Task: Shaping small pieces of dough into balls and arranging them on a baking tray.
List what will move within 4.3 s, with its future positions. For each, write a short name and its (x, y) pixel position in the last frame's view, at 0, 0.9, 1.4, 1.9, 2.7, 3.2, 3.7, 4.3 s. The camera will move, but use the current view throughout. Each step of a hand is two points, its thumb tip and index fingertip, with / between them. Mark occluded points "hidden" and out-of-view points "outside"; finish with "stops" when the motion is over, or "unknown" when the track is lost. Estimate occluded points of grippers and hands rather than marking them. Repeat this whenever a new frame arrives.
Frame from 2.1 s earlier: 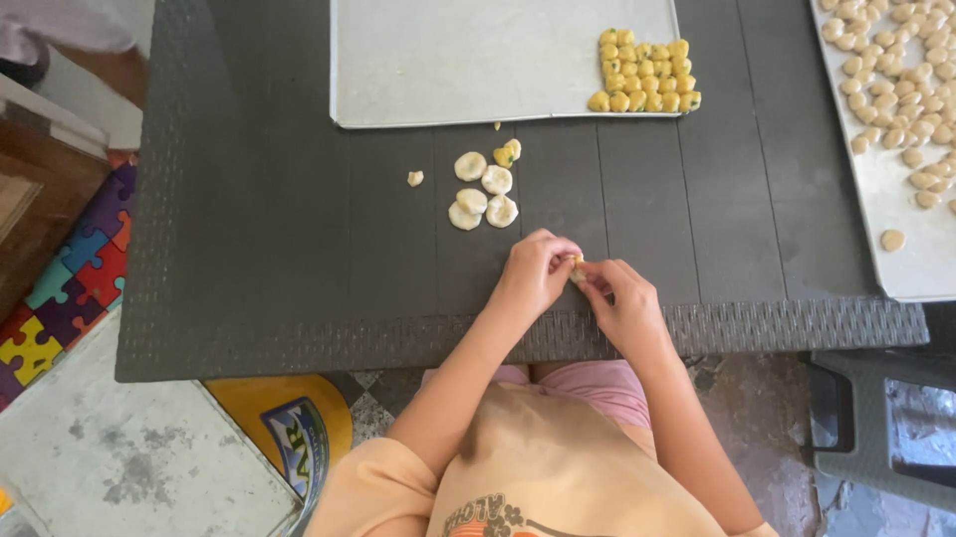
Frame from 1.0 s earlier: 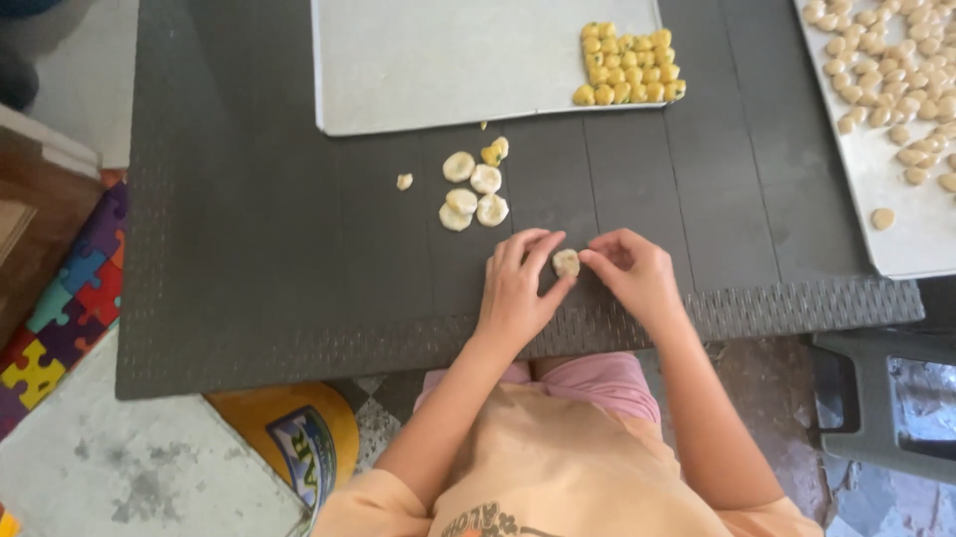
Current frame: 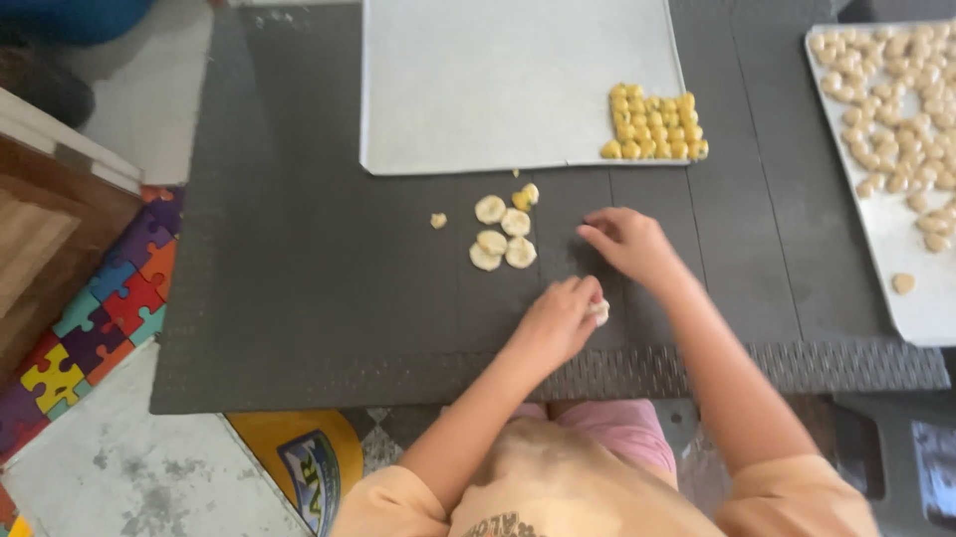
filled pale dough ball: (599, 312) (586, 318) (503, 265) stops
dough piece with yellow filling: (524, 197) (538, 185) (619, 281) (594, 313) (588, 300) stops
left hand: (592, 317)/(594, 304) (584, 319)/(579, 299) (618, 298)/(611, 272) (592, 313)/(589, 301) (590, 308)/(586, 288) (587, 308)/(586, 281) (592, 309)/(596, 288) (581, 299)/(589, 293)
right hand: (579, 230)/(588, 224) (539, 198)/(537, 178) (628, 288)/(618, 254) (602, 313)/(597, 301) (593, 318)/(594, 295) (592, 314)/(592, 287) (595, 305)/(593, 285) (594, 301)/(593, 299)

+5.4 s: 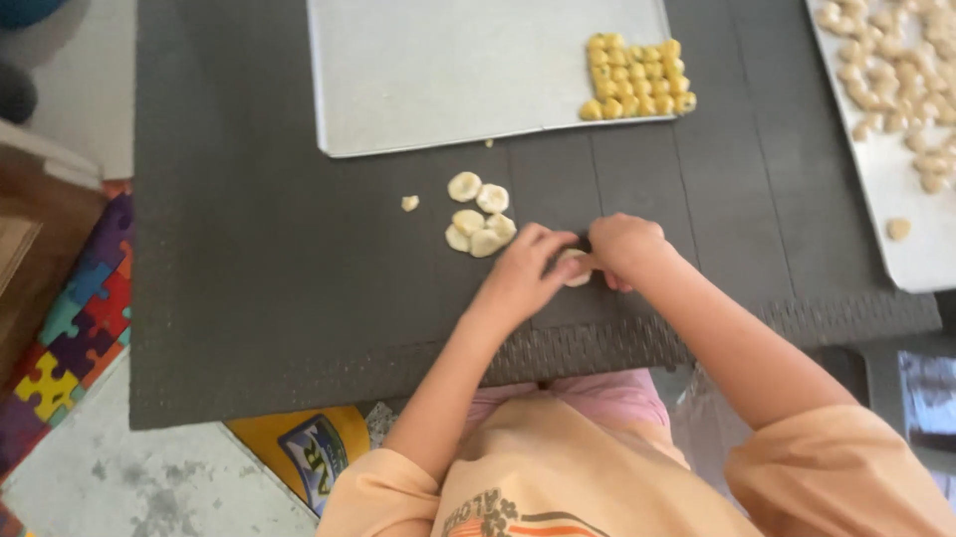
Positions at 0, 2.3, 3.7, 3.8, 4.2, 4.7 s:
dough piece with yellow filling: (574, 267) (462, 199) stops
left hand: (574, 263)/(575, 238) (513, 330)/(525, 296) (556, 333)/(556, 296) (552, 340)/(549, 307) (532, 329)/(532, 310) (532, 326)/(536, 307)
right hand: (569, 270)/(611, 285) (942, 517)/(954, 509) outside outside outside outside

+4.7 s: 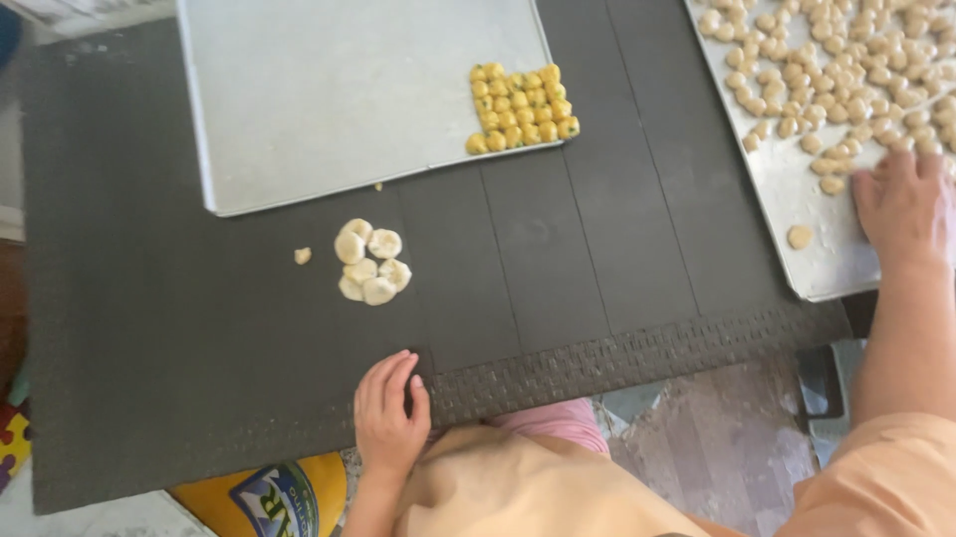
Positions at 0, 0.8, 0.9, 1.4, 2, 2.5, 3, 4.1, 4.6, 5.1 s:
small pale dough piece: hidden hidden hidden hidden hidden (521, 289) (537, 283) (486, 340) (463, 342) (460, 347)
small pale dough piece: hidden hidden hidden hidden hidden hidden hidden (507, 340) (557, 286) (537, 276)
small pale dough piece: hidden hidden hidden hidden hidden (538, 276) (562, 308) hidden (558, 326) hidden
left hand: (411, 378)/(413, 359) (490, 387)/(494, 365) (483, 383)/(487, 363) (492, 369)/(496, 354) (481, 391)/(493, 372) (437, 338)/(455, 335) (529, 292)/(534, 275) (480, 336)/(482, 325) (471, 348)/(473, 325) (469, 358)/(464, 342)
right hand: (862, 174)/(885, 164) (620, 266)/(621, 192) (744, 205)/(763, 176) (897, 198)/(926, 204) (823, 228)/(832, 210) (538, 285)/(542, 276) (565, 308)/(569, 295) (513, 343)/(508, 326) (552, 294)/(549, 278) (534, 281)/(536, 272)

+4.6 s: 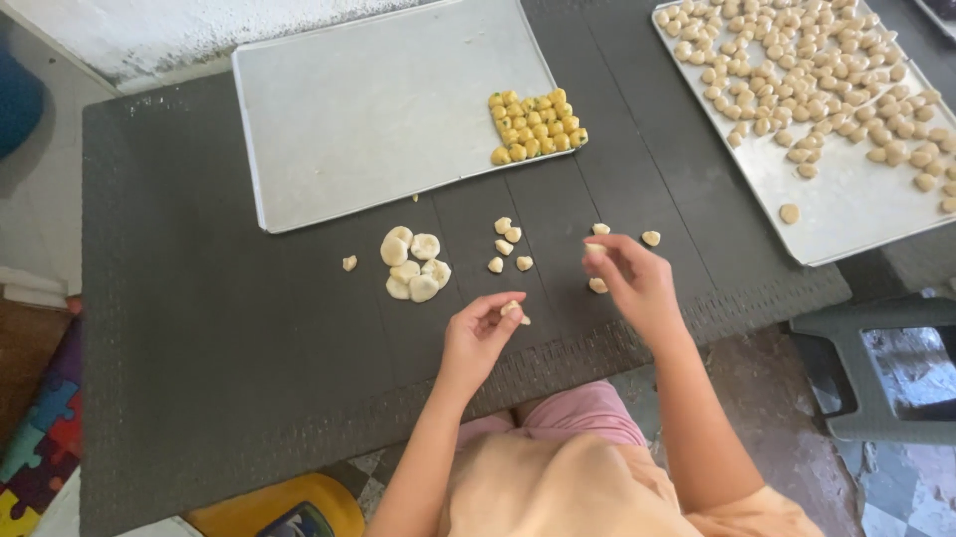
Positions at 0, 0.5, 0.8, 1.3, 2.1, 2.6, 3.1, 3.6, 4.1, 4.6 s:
small pale dough piece: (512, 234) (512, 234) (512, 234) (512, 234) (512, 234) (512, 234) (525, 240) (538, 246) stops
small pale dough piece: (494, 265) (494, 265) (494, 265) (495, 268) (490, 277) stops
small pale dough piece: (524, 263) (524, 263) (524, 263) (533, 273) (536, 287) (537, 295) stops
small pale dough piece: (595, 249) (569, 254) stops
left hand: (523, 313)/(521, 294) (517, 330)/(510, 317) (514, 334)/(505, 312) (496, 275)/(498, 263) (497, 262)/(501, 252) (497, 249)/(497, 240) (488, 246)/(489, 233) (491, 254)/(496, 254) (504, 233)/(509, 228) (506, 165)/(502, 149)
right hand: (591, 257)/(586, 244) (567, 259)/(568, 251) (569, 267)/(569, 230) (536, 279)/(530, 268) (538, 296)/(533, 292) (546, 299)/(545, 302) (510, 233)/(517, 228) (541, 251)/(540, 245) (538, 260)/(539, 236) (522, 162)/(514, 148)

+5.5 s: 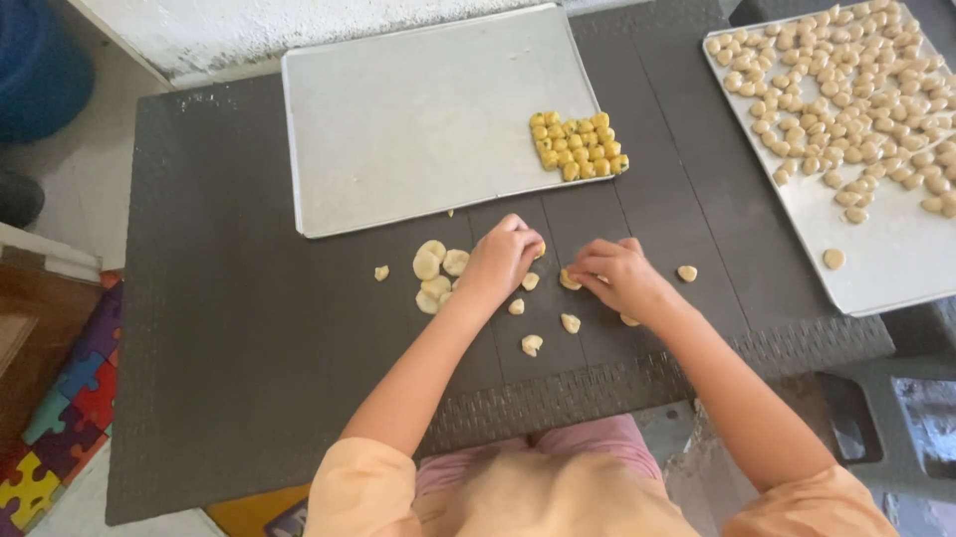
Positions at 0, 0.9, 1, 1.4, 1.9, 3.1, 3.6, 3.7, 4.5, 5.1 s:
yellow filling ball: hidden hidden hidden hidden hidden hidden hidden hidden (586, 295) (573, 343)
yellow filling ball: hidden hidden hidden hidden hidden hidden hidden hidden (527, 215) (526, 293)
yellow filling ball: hidden hidden hidden hidden hidden hidden hidden hidden (515, 233) (506, 299)
left hand: (540, 250)/(541, 248) (574, 182)/(577, 169) (570, 169)/(570, 169) (594, 275)/(599, 259) (608, 227)/(609, 219) (634, 332)/(637, 333) (557, 184)/(558, 160) (558, 185)/(564, 163) (511, 215)/(514, 210) (517, 297)/(508, 288)
right hand: (575, 276)/(575, 276) (583, 181)/(585, 173) (582, 172)/(593, 171) (649, 260)/(652, 250) (647, 205)/(641, 200) (686, 286)/(683, 284) (611, 178)/(601, 158) (604, 174)/(596, 158) (585, 303)/(584, 296) (584, 329)/(584, 318)

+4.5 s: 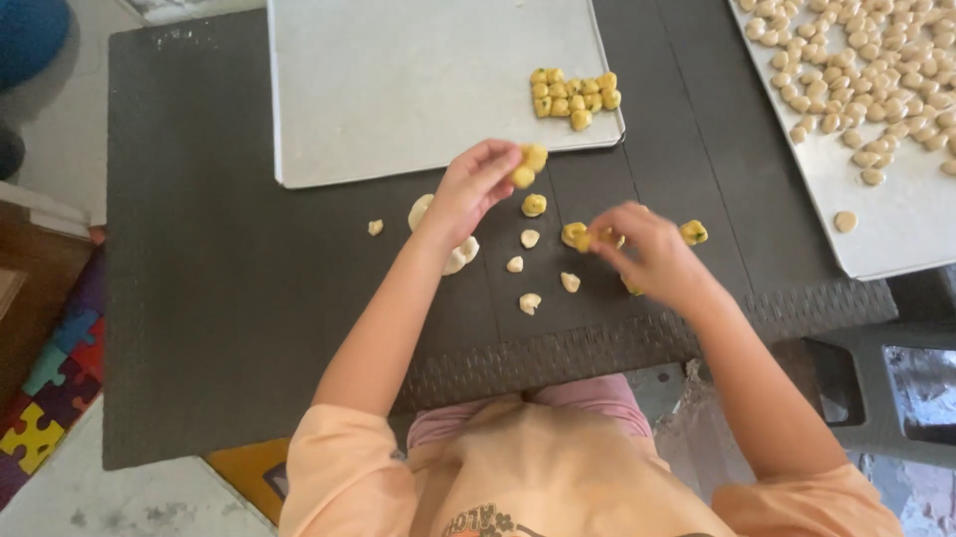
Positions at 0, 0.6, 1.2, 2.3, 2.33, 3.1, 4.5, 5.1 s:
small pale dough piece: (529, 303) (529, 303) hidden (534, 334) (535, 335) (534, 326) (538, 312) (537, 312)
yellow filling ball: (595, 240) (580, 289) stops
yellow filling ball: (535, 157) (531, 240) stops
yellow filling ball: (521, 176) (509, 246) (522, 276) stops
yellow filling ball: hidden hidden (523, 305) (534, 335) (535, 336) (535, 330) (536, 311) hidden
left hand: (519, 152)/(521, 148) (521, 243)/(512, 234) (519, 271)/(519, 268) (533, 349)/(534, 323) (532, 350)/(534, 324) (534, 339)/(532, 314) (529, 315)/(533, 301) (530, 317)/(535, 308)
right hand: (593, 248)/(592, 241) (591, 277)/(591, 265) (524, 307)/(524, 293) (542, 344)/(535, 321) (544, 344)/(536, 323) (539, 323)/(539, 316) (536, 329)/(536, 302) (542, 316)/(540, 308)

